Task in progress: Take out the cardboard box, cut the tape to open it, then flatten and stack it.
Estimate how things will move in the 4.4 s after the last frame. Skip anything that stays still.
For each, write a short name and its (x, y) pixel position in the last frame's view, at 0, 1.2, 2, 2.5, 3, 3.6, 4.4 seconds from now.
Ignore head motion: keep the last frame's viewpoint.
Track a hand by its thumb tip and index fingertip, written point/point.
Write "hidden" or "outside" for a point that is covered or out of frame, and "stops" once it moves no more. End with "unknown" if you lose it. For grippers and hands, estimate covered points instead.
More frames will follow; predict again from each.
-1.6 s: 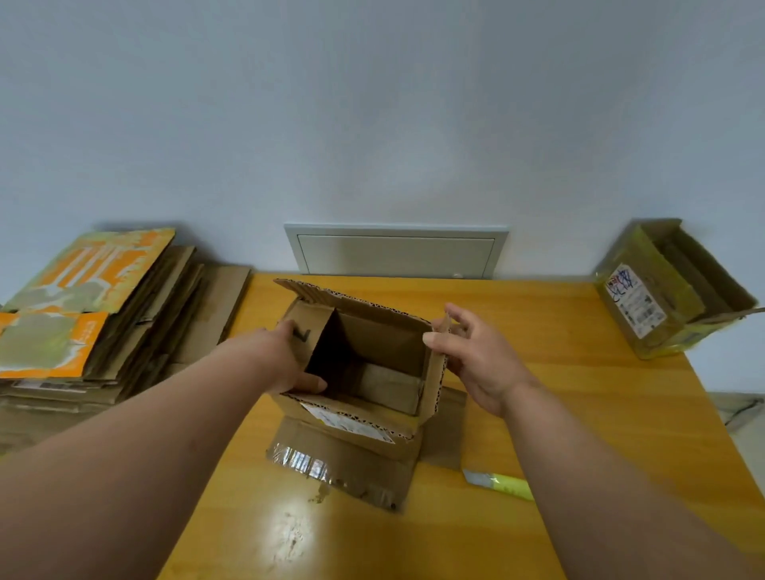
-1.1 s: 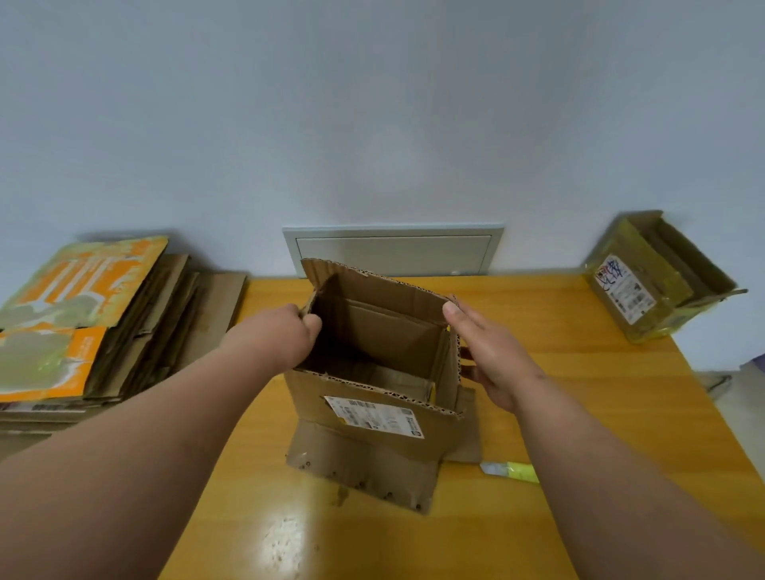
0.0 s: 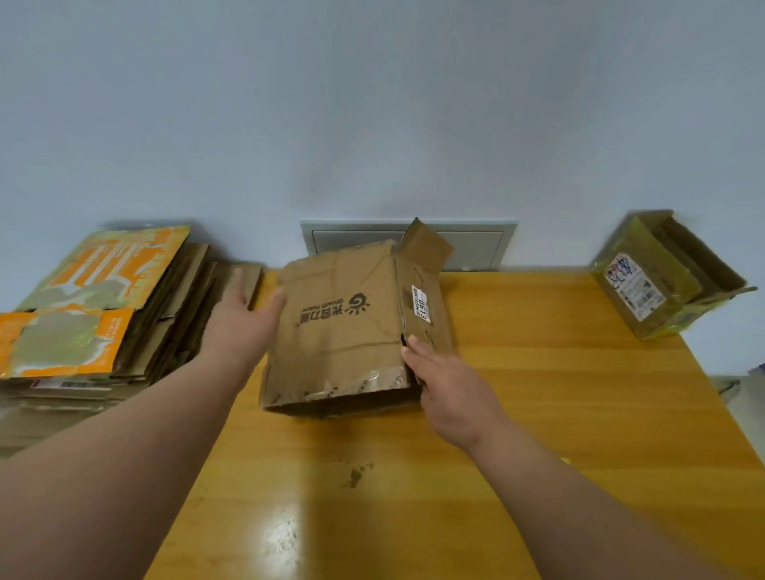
brown cardboard box with printed logo: (355, 329) (339, 334) (355, 363) (364, 356) (355, 374) (359, 385) (428, 407)
left hand: (280, 286)/(240, 268) (337, 379)/(307, 323) (338, 408)/(353, 334) (391, 313)/(367, 332) (412, 358)/(391, 354) (350, 387)/(303, 345) (412, 373)/(390, 341)
right hand: (431, 384)/(402, 342) (377, 356)/(433, 350) (426, 400)/(424, 412) (401, 346)/(398, 318) (433, 328)/(432, 314) (409, 374)/(418, 331) (437, 364)/(460, 336)

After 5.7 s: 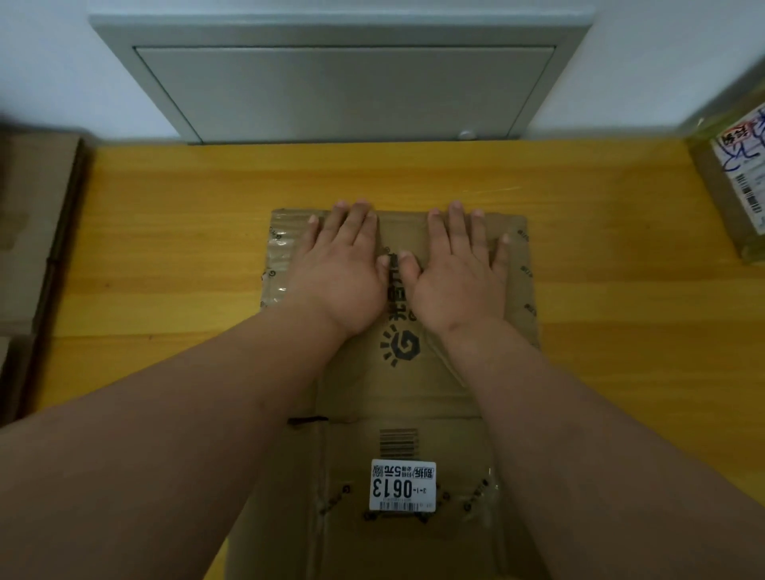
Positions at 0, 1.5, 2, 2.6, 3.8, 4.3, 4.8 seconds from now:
brown cardboard box with printed logo: (397, 389) (402, 409) (403, 405) (404, 399) hidden hidden outside
left hand: (387, 250)/(370, 204) (382, 455)/(366, 377) (380, 486)/(353, 417) (360, 419)/(329, 376) unknown
right hand: (407, 250)/(436, 208) (402, 469)/(425, 402) (406, 484)/(428, 413) (447, 400)/(495, 350) outside outside outside

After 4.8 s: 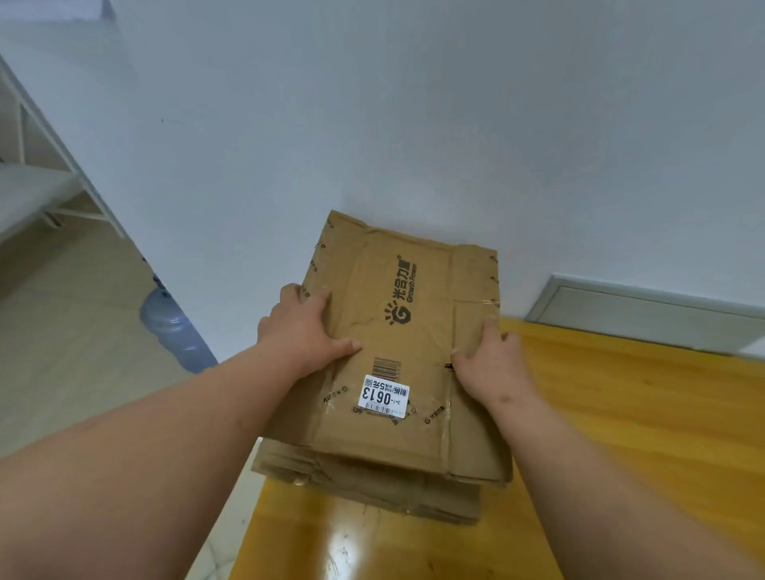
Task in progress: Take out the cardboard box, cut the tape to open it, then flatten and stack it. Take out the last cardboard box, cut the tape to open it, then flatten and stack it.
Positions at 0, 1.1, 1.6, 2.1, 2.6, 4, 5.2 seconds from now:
brown cardboard box with printed logo: (394, 349) (394, 367) (393, 360) (690, 343) stops
left hand: (362, 342)/(326, 287) (395, 377)/(379, 326) (438, 355)/(430, 301) (685, 465)/(665, 434) outside outside outside
right hand: (454, 346)/(487, 319) (402, 365)/(420, 334) (452, 367)/(470, 330) (732, 505)/(734, 492) outside outside outside

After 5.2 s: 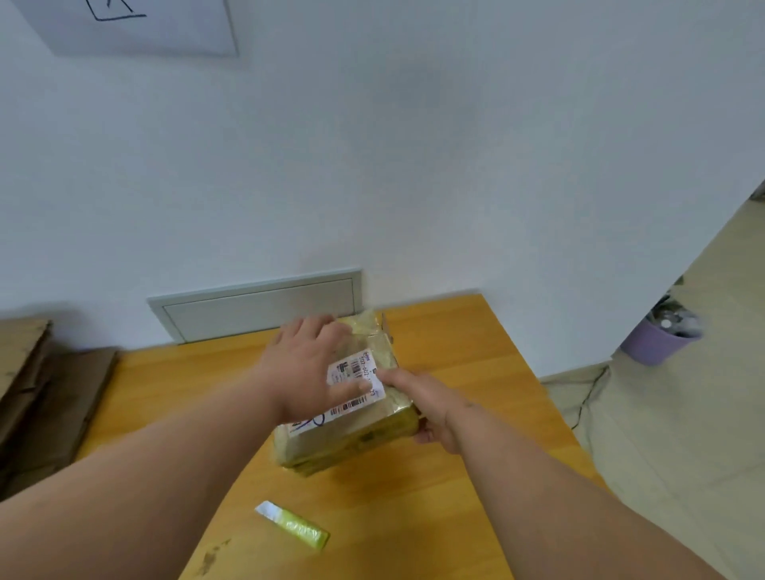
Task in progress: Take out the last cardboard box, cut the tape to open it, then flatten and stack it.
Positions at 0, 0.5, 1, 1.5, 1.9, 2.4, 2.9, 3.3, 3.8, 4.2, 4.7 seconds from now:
small yellow-taped cardboard box: (341, 395) (342, 390) (244, 409) (192, 458) (213, 461) (277, 444) (289, 442) (291, 457) (302, 454) (319, 449) (318, 450)
yellow utility knife: (293, 525) (293, 525) (293, 525) (272, 530) (315, 490) (374, 420) (380, 410) (374, 399) (371, 394) (395, 400) (401, 400)
left hand: (373, 380)/(351, 323) (349, 432)/(369, 341) (263, 435)/(241, 356) (182, 475)/(150, 398) (210, 478)/(186, 393) (313, 461)/(297, 388) (360, 428)/(326, 373) (357, 435)/(318, 381) (369, 437)/(330, 380) (395, 440)/(356, 384) (401, 447)/(361, 391)
right hand: (374, 371)/(378, 389) (388, 346)/(374, 405) (335, 433)/(342, 444) (261, 525)/(283, 506) (304, 470)/(317, 472) (362, 401)/(364, 405) (375, 401)/(373, 399) (371, 396)/(371, 393) (371, 393)/(372, 394) (395, 401)/(398, 405) (399, 398)/(398, 397)

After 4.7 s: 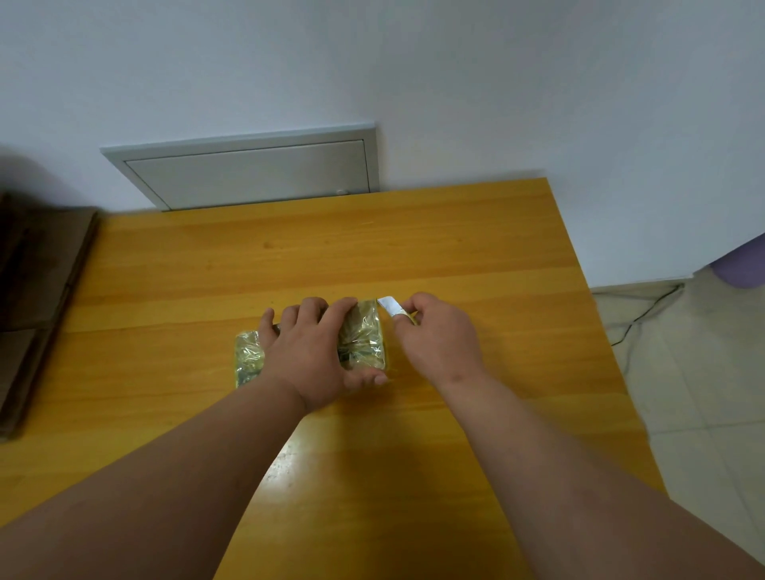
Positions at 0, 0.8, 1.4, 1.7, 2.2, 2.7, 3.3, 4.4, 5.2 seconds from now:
small yellow-taped cardboard box: (312, 346) (313, 351) (311, 352) (311, 353) (309, 353) (310, 354) (309, 350) (313, 361) (308, 365)
yellow utility knife: (402, 315) (403, 319) (404, 317) (401, 319) (386, 316) (377, 319) (403, 375) (402, 389) (382, 363)
left hand: (388, 377)/(352, 297) (390, 382)/(352, 299) (389, 383)/(352, 300) (389, 384)/(352, 300) (390, 382)/(349, 300) (389, 382)/(350, 299) (384, 377)/(352, 294) (347, 398)/(329, 299) (349, 406)/(329, 307)
right hand: (400, 312)/(400, 310) (404, 317)/(401, 315) (406, 313)/(407, 316) (403, 316)/(402, 313) (399, 313)/(399, 317) (396, 327)/(390, 327) (398, 361)/(399, 364) (401, 365)/(403, 375) (400, 360)/(399, 367)

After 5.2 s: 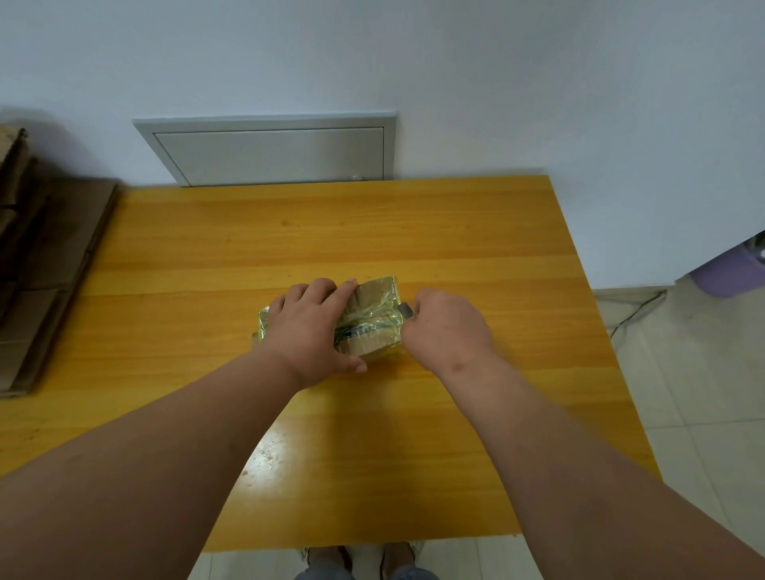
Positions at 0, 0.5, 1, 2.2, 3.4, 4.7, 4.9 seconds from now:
small yellow-taped cardboard box: (331, 325) (333, 322) (315, 331) (323, 328) (323, 332) (320, 309) (318, 314)
yellow utility knife: (409, 313) (415, 332) (377, 292) (291, 339) (413, 287) (400, 273) (413, 276)
left hand: (368, 364)/(352, 273) (368, 361)/(351, 268) (309, 359)/(303, 285) (292, 391)/(272, 291) (303, 384)/(266, 295) (320, 349)/(338, 305) (334, 348)/(339, 297)
right hand: (418, 321)/(419, 325) (424, 337)/(420, 342) (371, 289)/(362, 282) (289, 336)/(286, 339) (431, 287)/(414, 285) (402, 263)/(390, 268) (420, 272)/(407, 276)

